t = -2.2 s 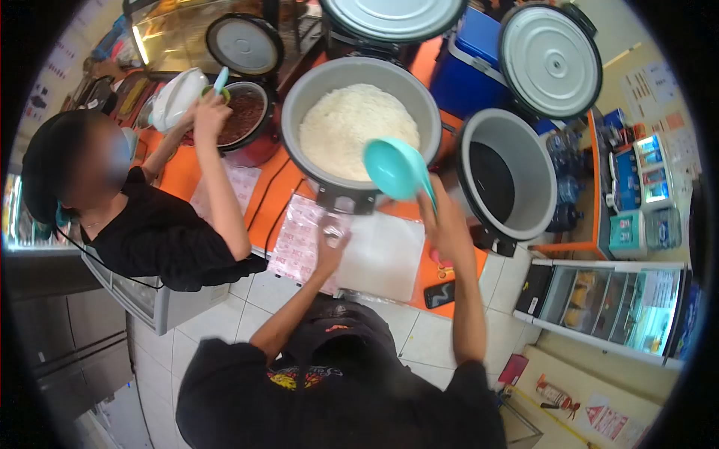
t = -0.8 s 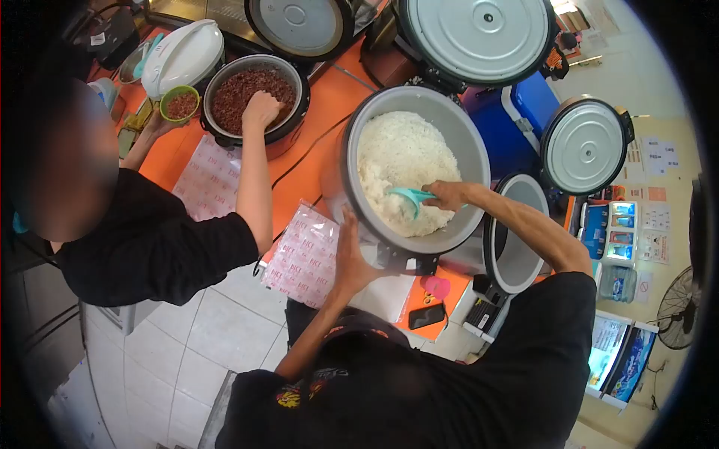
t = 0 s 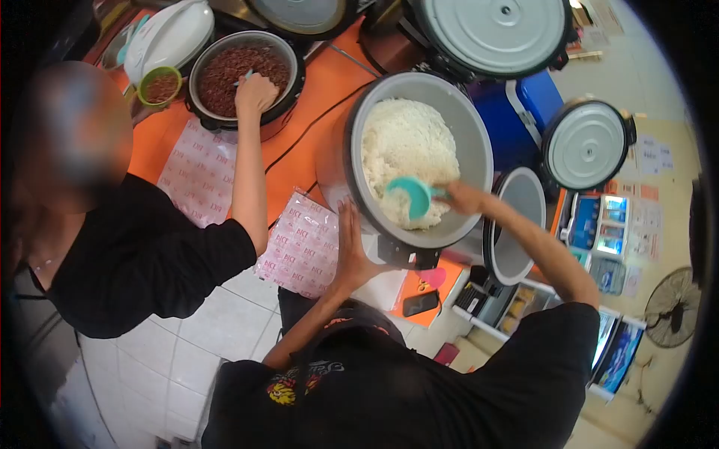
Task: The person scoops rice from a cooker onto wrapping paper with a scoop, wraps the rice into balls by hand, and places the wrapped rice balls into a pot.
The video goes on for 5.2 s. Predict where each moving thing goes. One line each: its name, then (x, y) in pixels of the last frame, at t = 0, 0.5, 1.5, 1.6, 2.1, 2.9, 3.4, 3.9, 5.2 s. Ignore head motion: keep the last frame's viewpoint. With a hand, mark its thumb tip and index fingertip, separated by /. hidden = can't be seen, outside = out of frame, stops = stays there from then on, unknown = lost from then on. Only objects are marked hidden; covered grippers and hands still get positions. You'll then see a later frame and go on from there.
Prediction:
teal rice scoop: (415, 195) (397, 176) (384, 163) (404, 179) (379, 172) (437, 144) (391, 164) (379, 134) (424, 115)
right hand: (434, 199)/(431, 185) (404, 184)/(406, 178) (400, 157)/(393, 146) (421, 176)/(415, 164) (391, 170)/(390, 165) (450, 157)/(450, 144) (409, 164)/(407, 155) (398, 133)/(397, 129) (439, 120)/(441, 120)

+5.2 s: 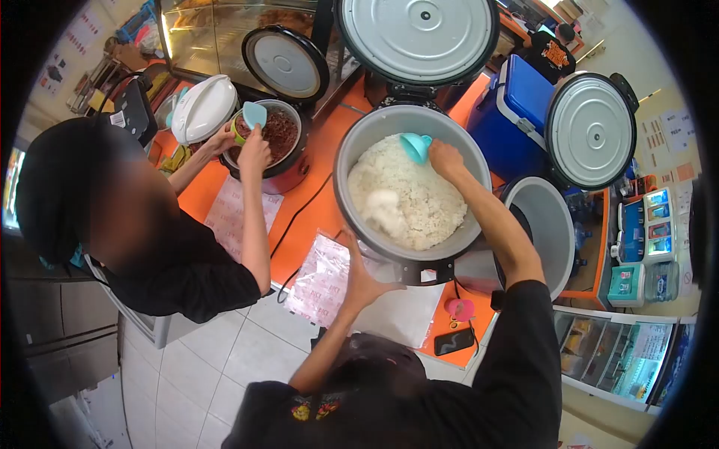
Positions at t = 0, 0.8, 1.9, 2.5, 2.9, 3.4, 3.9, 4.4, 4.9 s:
teal rice scoop: (417, 147) (411, 158) (442, 161) (402, 230) (413, 205) (414, 227) (418, 170) (433, 220) (417, 190)
left hand: (404, 287)/(347, 229) (400, 282)/(345, 227) (395, 284)/(351, 237) (400, 286)/(362, 247) stops
right hand: (431, 149)/(435, 148) (428, 160)/(426, 146) (458, 162)/(443, 145) (418, 235)/(410, 226) (436, 201)/(424, 185) (426, 231)/(419, 223) (446, 176)/(434, 152) (438, 221)/(440, 219) (444, 192)/(433, 172)

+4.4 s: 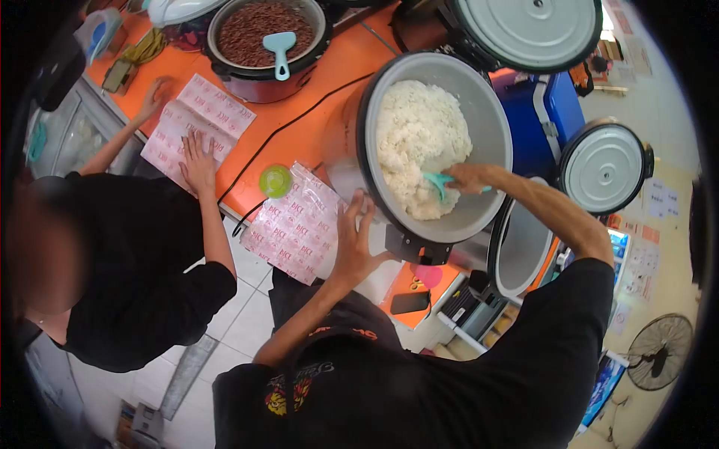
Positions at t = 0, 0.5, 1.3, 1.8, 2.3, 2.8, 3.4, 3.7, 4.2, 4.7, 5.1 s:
teal rice scoop: (439, 184) (459, 158) (438, 190) (433, 136) (415, 143) (432, 125) (451, 106) (395, 126) (418, 148) (454, 113) (456, 144)
left hand: (393, 256)/(371, 200) (391, 255)/(372, 200) (398, 258)/(372, 204) (401, 260)/(379, 208) (396, 260)/(375, 210) (391, 258)/(370, 208) (402, 262)/(363, 194) (400, 256)/(364, 183) (400, 256)/(360, 179) (398, 255)/(363, 181) (366, 245)/(361, 210)
right hand: (447, 187)/(446, 185) (487, 172)/(482, 146) (448, 201)/(446, 201) (455, 153)/(453, 134) (440, 144)/(422, 120) (465, 137)/(452, 107) (454, 127)/(460, 110) (423, 139)/(419, 117) (452, 161)/(444, 131) (477, 133)/(475, 103) (482, 172)/(479, 140)

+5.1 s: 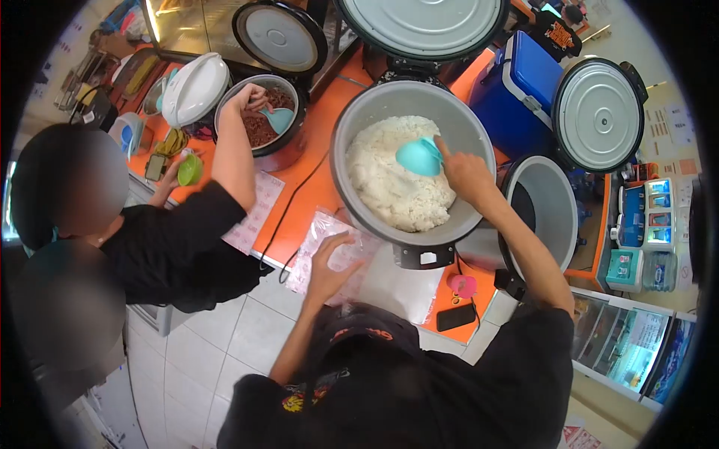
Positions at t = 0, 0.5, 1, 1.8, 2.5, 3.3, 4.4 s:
teal rice scoop: (420, 157) (475, 186) (441, 162) (401, 178) (391, 185) (400, 174) (380, 178)
left hand: (364, 262)/(352, 235) (376, 287)/(374, 274) (380, 283)/(349, 249) (404, 270)/(353, 219) (402, 272)/(348, 219) (404, 272)/(354, 220) (405, 270)/(358, 215)
right hand: (452, 172)/(441, 145) (503, 220)/(504, 202) (478, 187)/(484, 171) (423, 184)/(430, 177) (419, 190)/(419, 175) (428, 180)/(429, 168) (413, 198)/(408, 193)

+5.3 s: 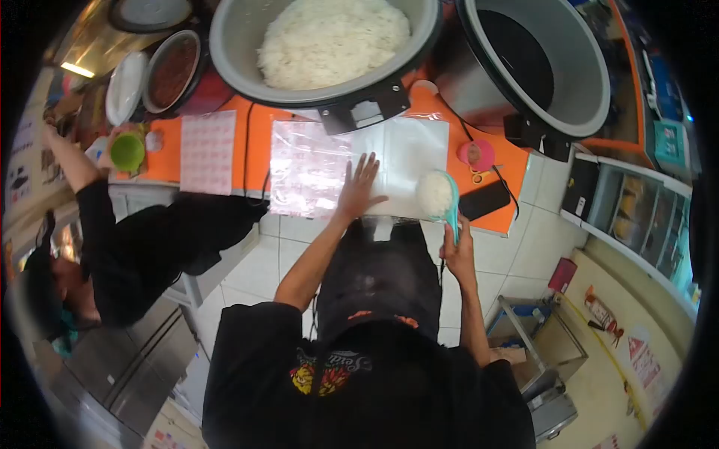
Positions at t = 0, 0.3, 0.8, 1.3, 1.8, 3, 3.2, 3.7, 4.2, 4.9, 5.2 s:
teal rice scoop: (445, 200) (390, 171) (404, 173) (347, 211) (311, 165) stops
white wrapping paper for a rice ball: (401, 168) (401, 168) (401, 168) (401, 168) (394, 176) (420, 183) (416, 182) (415, 170) (393, 177) (406, 189) (402, 199)
right hand: (448, 227)/(452, 215) (409, 201)/(405, 174) (426, 204)/(420, 180) (362, 240)/(369, 212) (427, 200)/(437, 189) (440, 188)/(444, 190) (439, 172)/(447, 170) (430, 170)/(440, 161) (419, 173)/(421, 163) (424, 192)/(426, 190) (434, 191)/(440, 182)

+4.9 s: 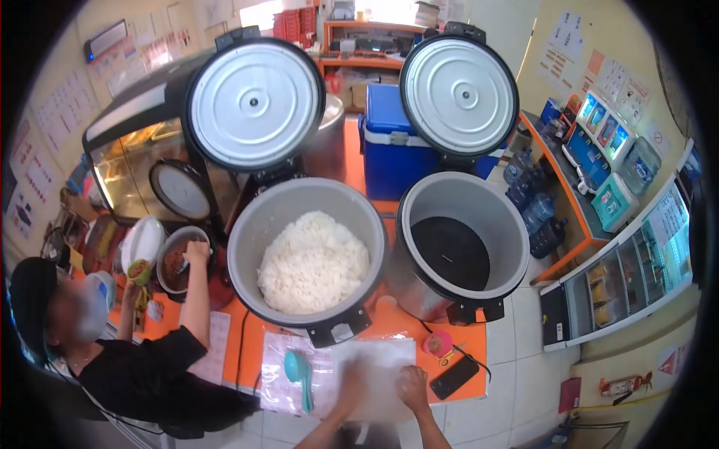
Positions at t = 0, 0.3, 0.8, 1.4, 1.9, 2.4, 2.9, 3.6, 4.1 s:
white wrapping paper for a rice ball: (380, 384) (377, 390) (379, 395) (377, 392) (378, 395) (376, 391) (377, 380) (377, 381) (369, 397)
left hand: (364, 376)/(369, 360) (375, 401)/(378, 381) (377, 411)/(374, 388) (371, 425)/(370, 396) (376, 405)/(374, 384) (363, 405)/(365, 401) (372, 375)/(366, 370) (360, 374)/(365, 365) (352, 406)/(354, 396)
right hand: (397, 385)/(399, 383) (406, 382)/(410, 374) (407, 391)/(413, 391) (408, 390)/(423, 376) (406, 379)/(422, 366) (413, 393)/(427, 388) (400, 381)/(407, 366) (398, 381)/(395, 373) (389, 407)/(389, 397)

